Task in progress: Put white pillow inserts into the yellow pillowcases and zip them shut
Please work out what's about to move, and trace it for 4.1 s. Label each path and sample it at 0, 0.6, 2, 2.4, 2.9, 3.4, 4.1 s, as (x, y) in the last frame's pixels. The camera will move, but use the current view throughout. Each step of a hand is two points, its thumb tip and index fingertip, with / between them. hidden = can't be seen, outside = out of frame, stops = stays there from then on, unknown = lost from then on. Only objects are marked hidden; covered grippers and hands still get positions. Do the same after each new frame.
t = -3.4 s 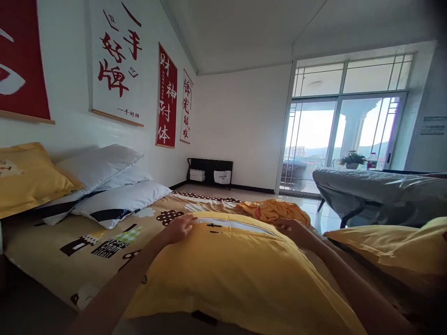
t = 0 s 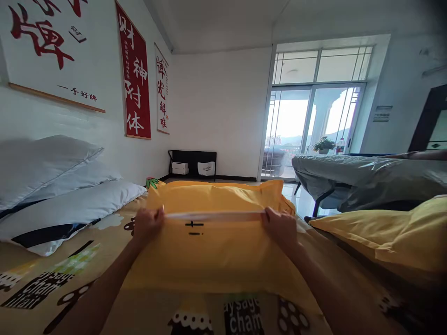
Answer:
yellow pillowcase with white pillow inside: (211, 244) (205, 255) (196, 249) (197, 254) (195, 261) stops
left hand: (164, 209)/(159, 225) (168, 212)/(167, 216) (256, 227)/(258, 229) (259, 242)/(255, 239) (261, 249)/(256, 243) (262, 251)/(257, 243) unknown
right hand: (264, 213)/(266, 219) (250, 226)/(254, 230) (256, 230)/(261, 232) (266, 248)/(265, 242) (268, 251)/(265, 247) (270, 250)/(266, 248) (273, 252)/(269, 252)

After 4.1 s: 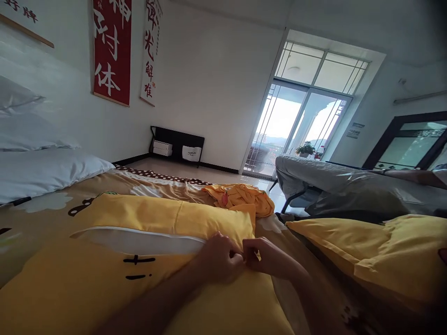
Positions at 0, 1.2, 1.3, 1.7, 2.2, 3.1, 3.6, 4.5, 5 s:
yellow pillowcase with white pillow inside: (154, 276) (155, 274) (156, 271) (157, 270) (157, 270) (156, 271) (157, 272) (161, 265) (157, 273)
right hand: (253, 264)/(249, 265) (253, 256)/(250, 256) (256, 263)/(252, 263) (251, 264)/(250, 264) (248, 261)/(253, 264) (246, 262)/(250, 268) (246, 263)/(249, 266) (243, 258)/(243, 263) (237, 253)/(245, 263)

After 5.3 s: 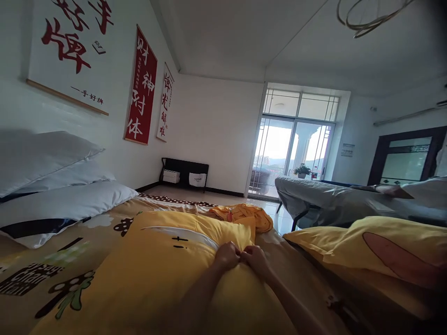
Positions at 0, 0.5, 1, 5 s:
right hand: (242, 254)/(243, 259) (242, 252)/(245, 259) (244, 253)/(242, 258) (249, 262)/(245, 260)

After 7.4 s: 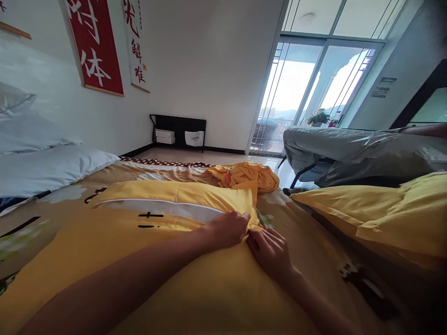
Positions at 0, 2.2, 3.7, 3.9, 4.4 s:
left hand: (244, 228)/(245, 227) (237, 237)/(238, 234) (241, 221)/(241, 226) (241, 221)/(242, 225) unknown
right hand: (251, 233)/(249, 237) (240, 237)/(244, 245) (246, 225)/(242, 229) (249, 225)/(244, 227) (251, 226)/(247, 226)

